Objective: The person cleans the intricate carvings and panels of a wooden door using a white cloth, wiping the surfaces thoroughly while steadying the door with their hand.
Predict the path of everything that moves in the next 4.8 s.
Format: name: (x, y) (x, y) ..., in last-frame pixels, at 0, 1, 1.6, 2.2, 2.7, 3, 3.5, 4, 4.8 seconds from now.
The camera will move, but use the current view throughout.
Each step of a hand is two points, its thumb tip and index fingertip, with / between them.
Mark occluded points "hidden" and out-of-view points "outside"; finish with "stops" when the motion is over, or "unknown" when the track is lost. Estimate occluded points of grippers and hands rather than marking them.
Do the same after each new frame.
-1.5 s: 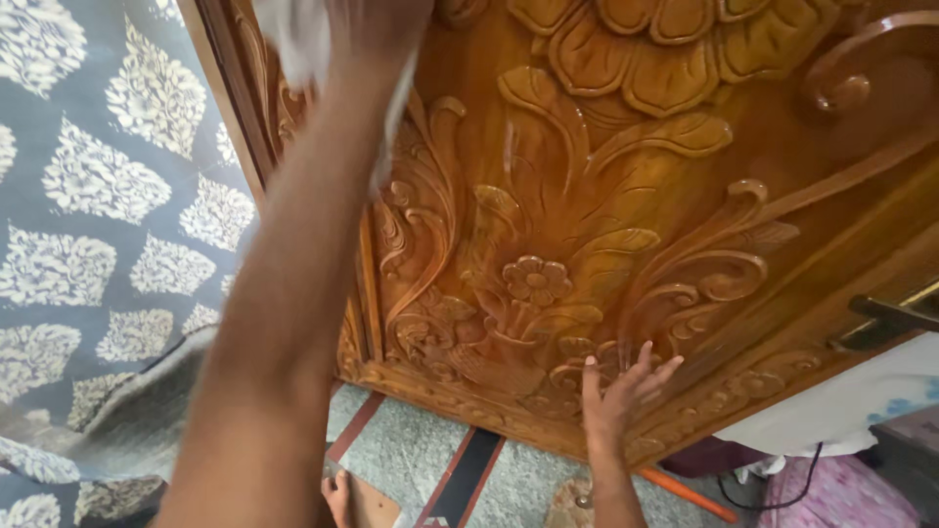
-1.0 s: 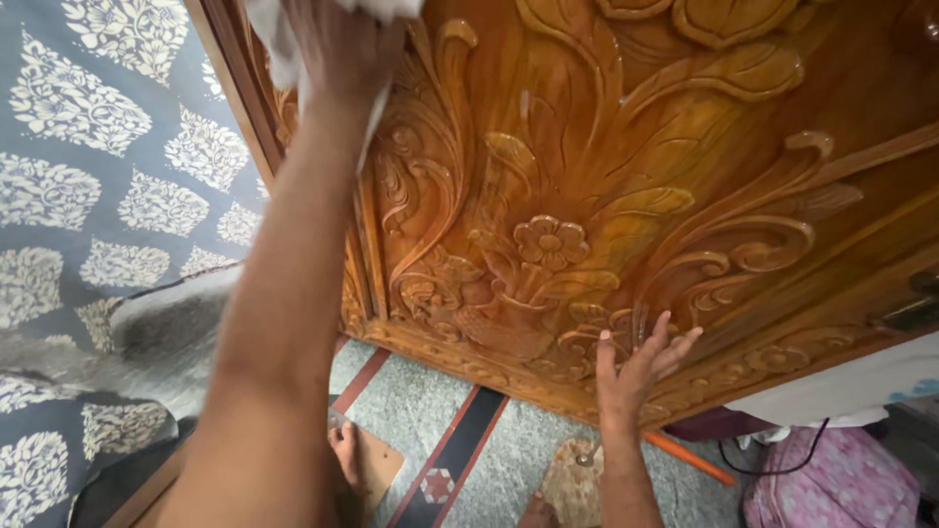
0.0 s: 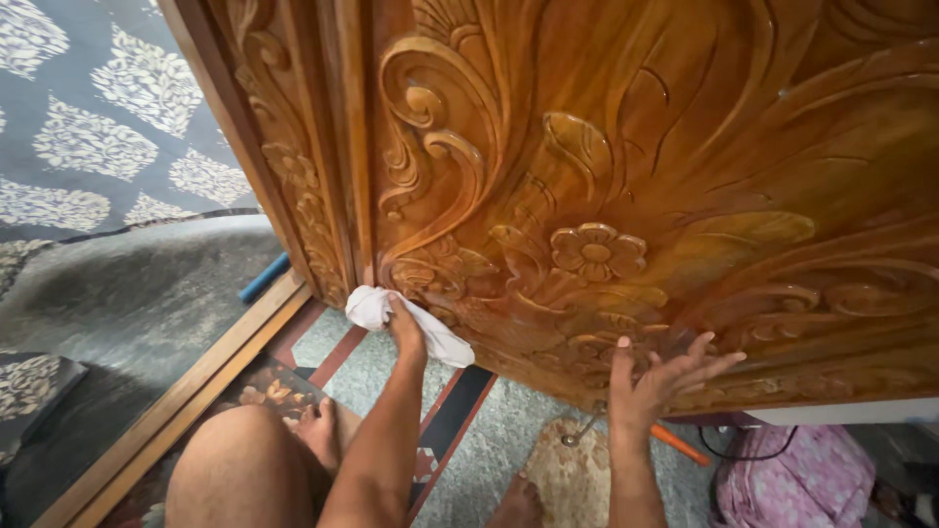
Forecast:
white cloth: (399, 317) (562, 393) (496, 377) (726, 421) (667, 386) (537, 385) (537, 379) (857, 163) (758, 235)
left hand: (392, 292)/(391, 290) (589, 392)/(583, 388) (494, 392)/(483, 391) (453, 314)/(461, 266) (466, 275)/(430, 202) (467, 275)/(433, 206) (456, 283)/(427, 203) (448, 281)/(429, 202) (445, 278)/(429, 202)
right hand: (623, 337)/(717, 332) (625, 363)/(714, 345) (530, 394)/(531, 365) (756, 432)/(804, 440) (637, 349)/(692, 363) (597, 364)/(627, 377) (583, 372)/(617, 374) (855, 183)/outside (771, 225)/(861, 190)

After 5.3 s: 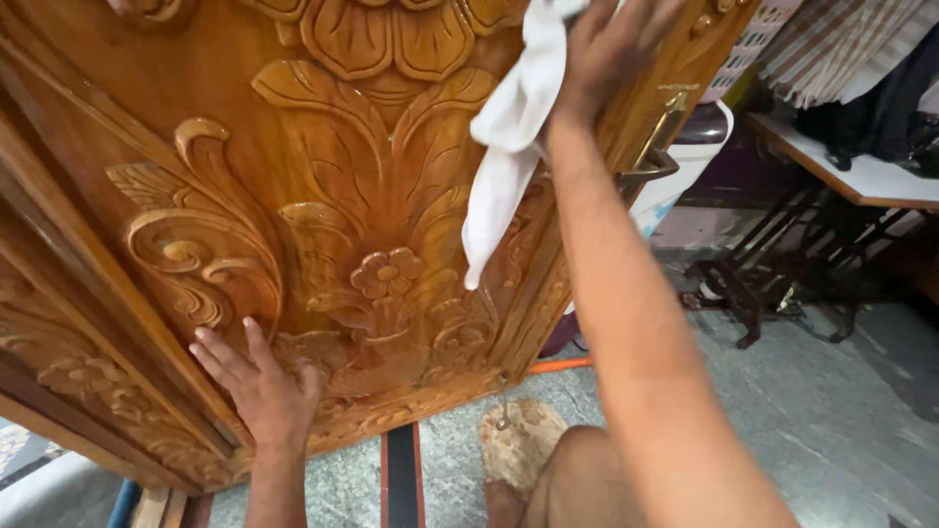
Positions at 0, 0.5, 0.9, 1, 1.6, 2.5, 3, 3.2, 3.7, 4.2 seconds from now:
white cloth: (514, 125) (463, 225) (435, 111) (342, 75) (285, 254) (396, 372) (407, 401) (404, 406) (409, 413) (417, 432)
left hand: (305, 367)/(248, 322) (309, 373)/(249, 327) (313, 374)/(257, 329) (311, 372)/(256, 330) (304, 385)/(264, 337) (399, 382)/(365, 345) (391, 381)/(398, 378) (384, 377)/(390, 375) (390, 383)/(394, 376) (369, 378)/(384, 365)
right hand: outside (468, 198)/(490, 165) (434, 75)/(439, 27) (323, 43)/outside (271, 285)/(231, 258) (403, 376)/(398, 341) (409, 357)/(408, 343) (407, 358)/(403, 346) (405, 360)/(405, 360) (404, 371)/(395, 382)

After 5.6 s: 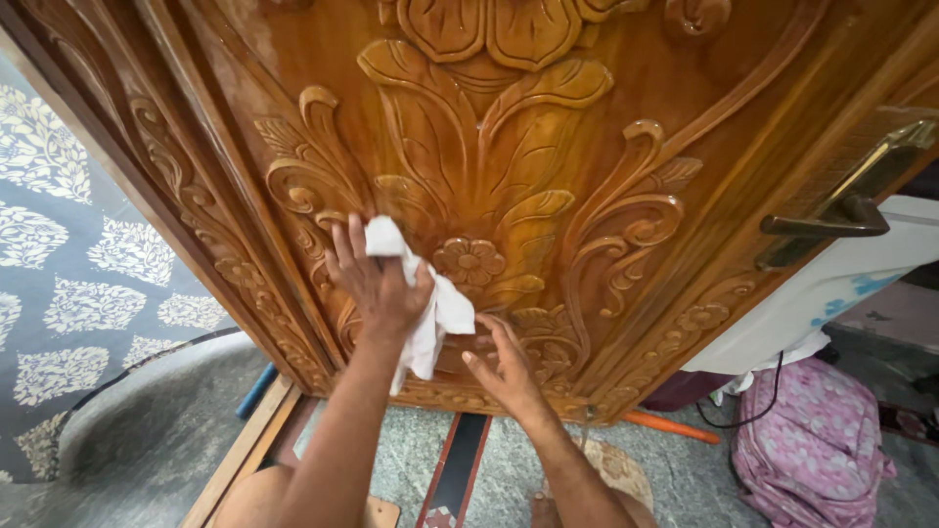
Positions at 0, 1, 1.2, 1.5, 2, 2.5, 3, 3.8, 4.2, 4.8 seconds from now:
white cloth: (423, 301) (463, 411) (447, 411) (440, 409) (452, 407) (464, 402) (445, 426) (441, 398) (478, 395) (471, 379)
left hand: (419, 256)/(383, 219) (443, 379)/(462, 371) (438, 381)/(458, 368) (444, 375)/(447, 356) (421, 385)/(426, 373) (440, 417)/(453, 389) (416, 350)/(423, 353) (372, 333)/(383, 321) (396, 384)/(399, 360) (350, 322)/(355, 314)
right hand: (464, 355)/(478, 315) (453, 388)/(463, 335) (461, 387)/(459, 358) (470, 367)/(459, 362) (506, 360)/(506, 350) (522, 354)/(515, 354) (476, 422)/(461, 401) (474, 382)/(465, 365) (532, 368)/(519, 354) (558, 352)/(554, 334)

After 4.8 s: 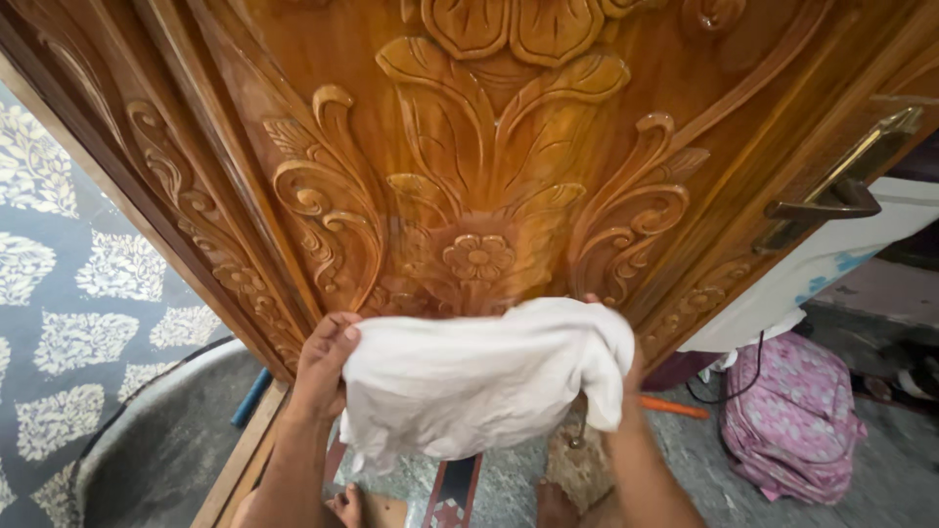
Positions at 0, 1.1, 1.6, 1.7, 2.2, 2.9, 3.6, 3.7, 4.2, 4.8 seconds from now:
white cloth: (481, 378) (432, 373) (438, 402) (438, 403) (447, 355) (460, 370) (453, 388) (452, 402) (450, 424) (469, 416)
left hand: (356, 334)/(360, 325) (309, 333)/(310, 320) (303, 335)/(298, 324) (304, 335)/(301, 324) (291, 330)/(279, 321) (308, 337)/(311, 327) (318, 339)/(330, 347) (346, 344)/(352, 348) (452, 384)/(451, 375) (455, 394)/(440, 347)
right hand: (562, 344)/(556, 326) (496, 370)/(478, 373) (566, 325)/(535, 331) (563, 323)/(541, 326) (593, 312)/(578, 312) (612, 310)/(605, 305) (592, 319)/(583, 324) (568, 336)/(559, 335) (472, 386)/(463, 381) (492, 379)/(480, 372)

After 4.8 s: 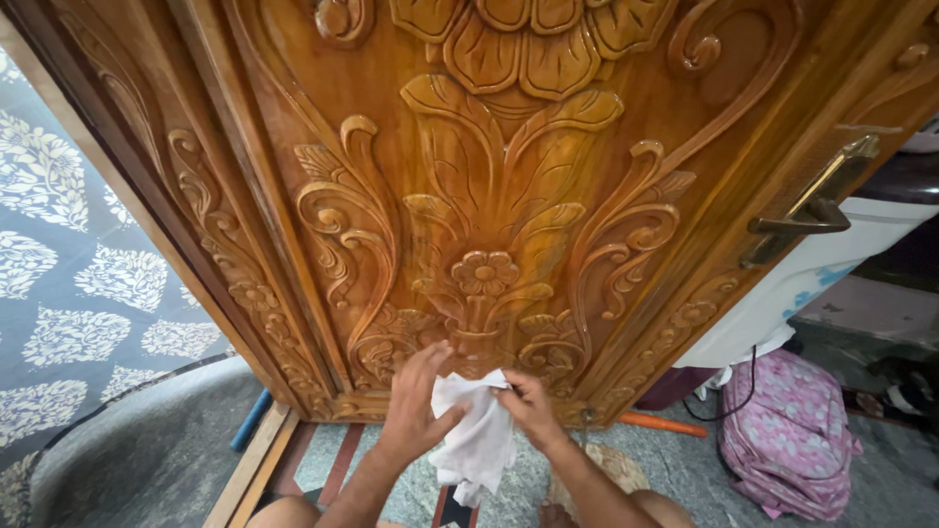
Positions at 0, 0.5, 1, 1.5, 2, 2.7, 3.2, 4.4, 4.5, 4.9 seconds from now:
white cloth: (474, 430) (481, 415) (491, 403) (503, 415) (489, 393) (473, 420) (483, 407) (407, 373) (382, 333) (406, 190)
left hand: (464, 404)/(450, 359) (439, 388)/(435, 381) (442, 405)/(440, 391) (476, 428)/(475, 401) (446, 374)/(448, 355) (435, 385)/(436, 372) (434, 391)/(429, 374) (384, 341)/(387, 322) (358, 302)/(357, 282) (491, 184)/(444, 107)
right hand: (496, 393)/(485, 387) (534, 367)/(522, 363) (546, 353)/(533, 349) (555, 341)/(544, 334) (545, 344)/(544, 333) (530, 365)/(521, 358) (537, 365)/(528, 361) (521, 348)/(522, 336) (520, 349)/(523, 334) (510, 362)/(517, 335)

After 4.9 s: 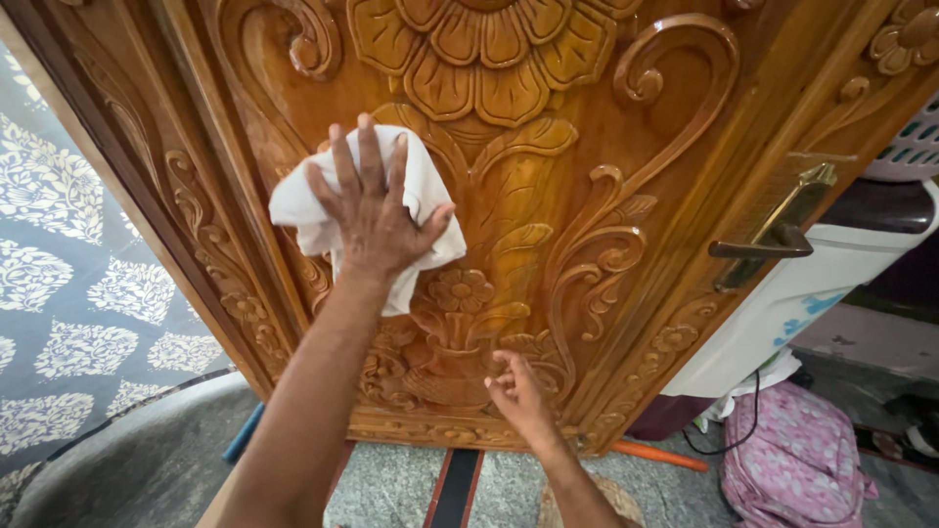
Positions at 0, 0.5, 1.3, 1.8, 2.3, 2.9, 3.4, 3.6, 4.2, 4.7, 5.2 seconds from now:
white cloth: (370, 208) (403, 305) (452, 463) (553, 356) (603, 237) (557, 376) (574, 282) (610, 230) (563, 273) (612, 219) (589, 254)
left hand: (453, 205)/(401, 135) (458, 303)/(440, 269) (450, 421)/(458, 394) (387, 348)/(387, 331) (352, 328)/(347, 311) (378, 336)/(345, 291) (375, 339)/(347, 294) stops
right hand: (488, 380)/(496, 354) (478, 387)/(484, 357) (466, 442)/(461, 413) (587, 336)/(602, 302) (555, 211)/(594, 174) (524, 373)/(539, 350) (552, 266)/(577, 240) (599, 194)/(634, 161) (526, 260)/(555, 229) (596, 185)/(637, 156) (553, 232)/(578, 199)

